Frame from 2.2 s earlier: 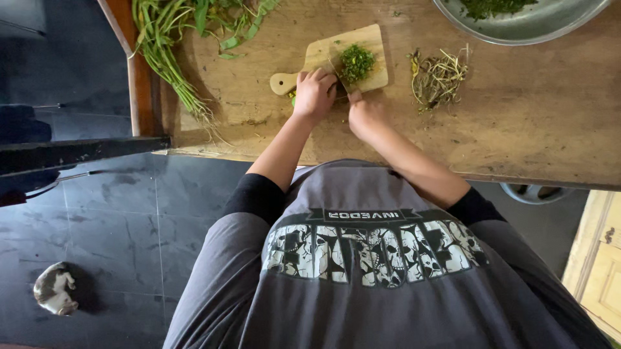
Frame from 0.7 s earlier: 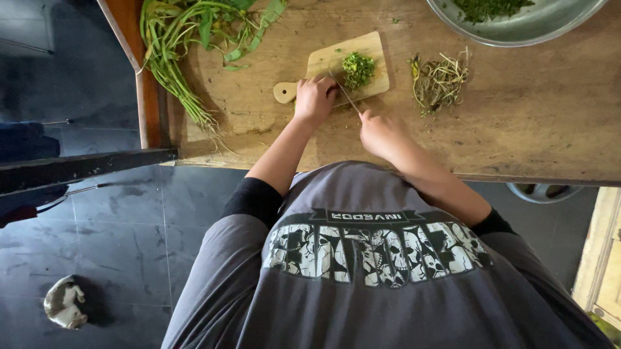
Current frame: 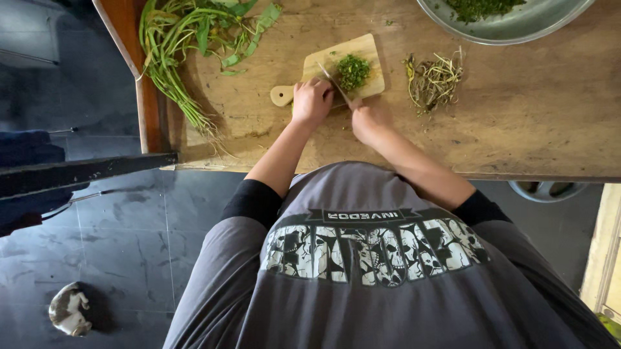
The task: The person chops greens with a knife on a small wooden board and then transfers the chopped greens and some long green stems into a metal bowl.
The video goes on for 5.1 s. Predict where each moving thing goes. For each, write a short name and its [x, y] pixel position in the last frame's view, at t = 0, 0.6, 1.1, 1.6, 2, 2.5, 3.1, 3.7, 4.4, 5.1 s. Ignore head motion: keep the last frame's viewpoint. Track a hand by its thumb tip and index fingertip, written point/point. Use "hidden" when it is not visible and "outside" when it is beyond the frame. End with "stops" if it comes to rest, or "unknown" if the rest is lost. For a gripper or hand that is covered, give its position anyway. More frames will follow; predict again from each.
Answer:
kitchen knife with worn pink blade: [341, 91] [346, 101] [339, 87] [346, 103] [338, 93] [341, 93] [335, 94] [342, 95] [345, 102] [342, 98]
right hand: [360, 112]/[360, 106] [364, 131]/[367, 117] [360, 113]/[361, 103] [363, 129]/[368, 121] [352, 115]/[351, 109] [358, 116]/[361, 108] [350, 113]/[349, 108] [363, 118]/[363, 111] [362, 126]/[365, 112] [353, 123]/[359, 113]

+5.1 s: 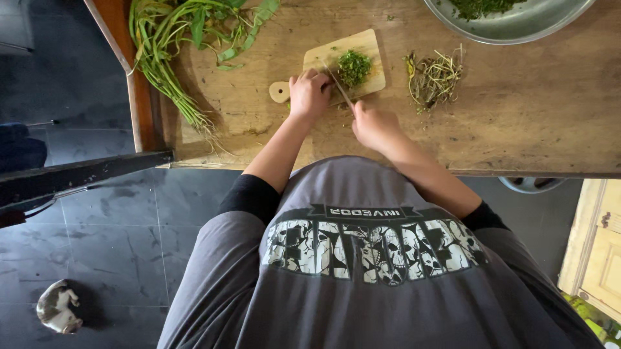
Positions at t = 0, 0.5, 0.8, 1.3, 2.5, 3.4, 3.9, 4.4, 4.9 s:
kitchen knife with worn pink blade: [344, 95] [339, 89] [344, 84] [342, 92] [333, 80] [335, 86] [337, 88] [330, 87] [342, 78]
right hand: [355, 121]/[361, 111] [351, 108]/[355, 104] [362, 113]/[364, 103] [354, 113]/[354, 110] [349, 104]/[354, 108] [349, 106]/[350, 101] [355, 118]/[358, 106] [342, 105]/[345, 105] [357, 109]/[361, 99]

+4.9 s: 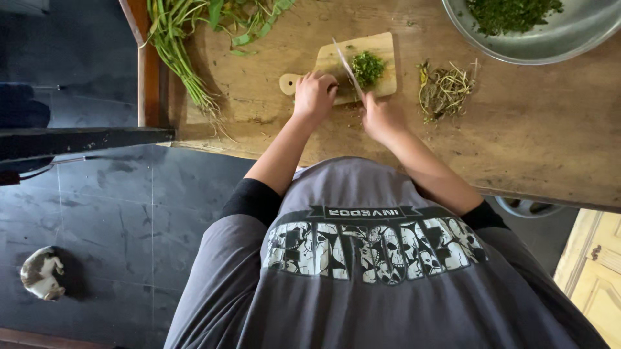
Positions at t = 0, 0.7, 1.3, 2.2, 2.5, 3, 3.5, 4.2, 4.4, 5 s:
kitchen knife with worn pink blade: [353, 78] [359, 81] [366, 82] [352, 60] [361, 58] [388, 49] [379, 54] [373, 58] [371, 59] [347, 91]
small bunch of leafy green stems: [328, 92] hidden hidden [329, 115] [338, 113] [354, 101] [355, 99] [355, 108] [354, 106] [349, 106]
left hand: [335, 90]/[334, 84] [334, 91]/[333, 88] [333, 90]/[332, 84] [344, 97]/[346, 75] [343, 91]/[360, 92] [355, 110]/[361, 102] [353, 114]/[343, 81] [358, 105]/[362, 104] [356, 103]/[358, 100] [340, 96]/[350, 83]
right hand: [364, 110]/[369, 101] [372, 110]/[375, 104] [374, 119]/[382, 116] [349, 99]/[363, 104] [354, 93]/[364, 99] [373, 79]/[377, 89] [369, 81]/[375, 92] [366, 88]/[377, 98] [368, 88]/[370, 91] [354, 105]/[360, 105]

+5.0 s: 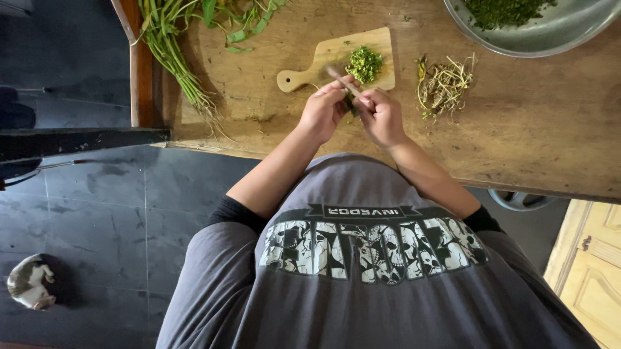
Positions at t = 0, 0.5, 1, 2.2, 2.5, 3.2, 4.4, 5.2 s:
kitchen knife with worn pink blade: [348, 86] [364, 70] [356, 65] [367, 46] [370, 50] [394, 56] [356, 92] [354, 84]
small bunch of leafy green stems: [350, 102] [352, 99] [344, 99] [345, 81] [347, 87] [337, 80] [341, 75] [343, 74]
left hand: [341, 92]/[350, 79] [349, 94]/[356, 80] [345, 89]/[350, 78] [342, 76]/[345, 76] [344, 87]/[349, 83] [338, 83]/[340, 74] [335, 82]/[338, 78] [335, 82]/[337, 80]
right hand: [356, 100]/[362, 100] [357, 99]/[364, 103] [351, 100]/[359, 107] [351, 77]/[357, 85] [352, 81]/[362, 91] [374, 86]/[372, 87] [366, 121]/[367, 98] [365, 120]/[359, 86]

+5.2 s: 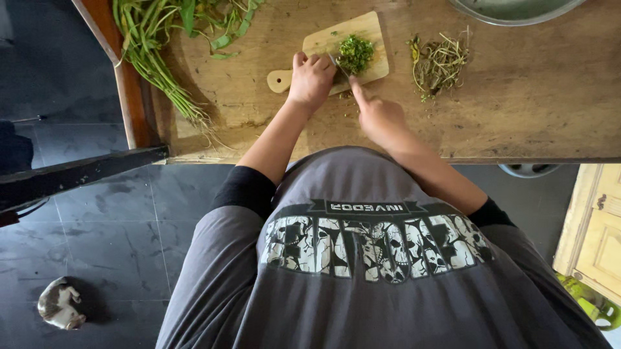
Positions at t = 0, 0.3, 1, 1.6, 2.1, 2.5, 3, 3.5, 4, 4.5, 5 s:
kitchen knife with worn pink blade: [347, 76] [348, 79] [350, 70] [344, 81] [347, 70] [343, 78] [343, 68] [341, 76] [340, 61] [340, 77] [341, 63]
right hand: [364, 112]/[353, 77] [366, 114]/[353, 79] [364, 103]/[360, 68] [354, 93]/[354, 92] [361, 95]/[362, 76] [350, 89]/[352, 86] [353, 84]/[354, 78] [346, 86]/[349, 99] [348, 70]/[351, 88] [347, 88]/[349, 85] [354, 77]/[355, 78]

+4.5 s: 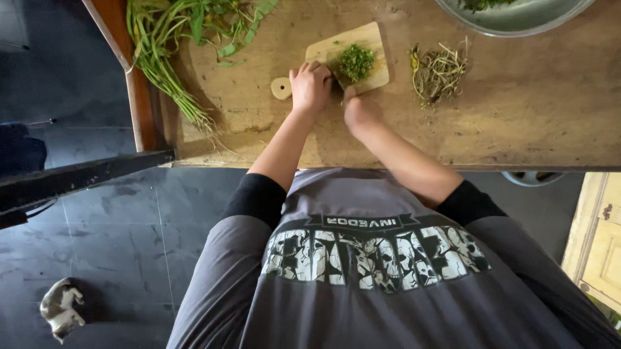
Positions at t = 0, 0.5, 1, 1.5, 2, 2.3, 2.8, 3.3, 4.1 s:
kitchen knife with worn pink blade: [342, 85] [342, 72] [343, 85] [344, 81] [343, 87] [340, 80] [341, 80] [337, 78] [342, 87]
right hand: [348, 96]/[350, 94] [355, 86]/[356, 87] [350, 94]/[352, 102] [351, 82]/[353, 81] [351, 100]/[353, 95] [350, 82]/[357, 69] [353, 82]/[366, 71] [343, 82]/[344, 103] [354, 111]/[356, 88]

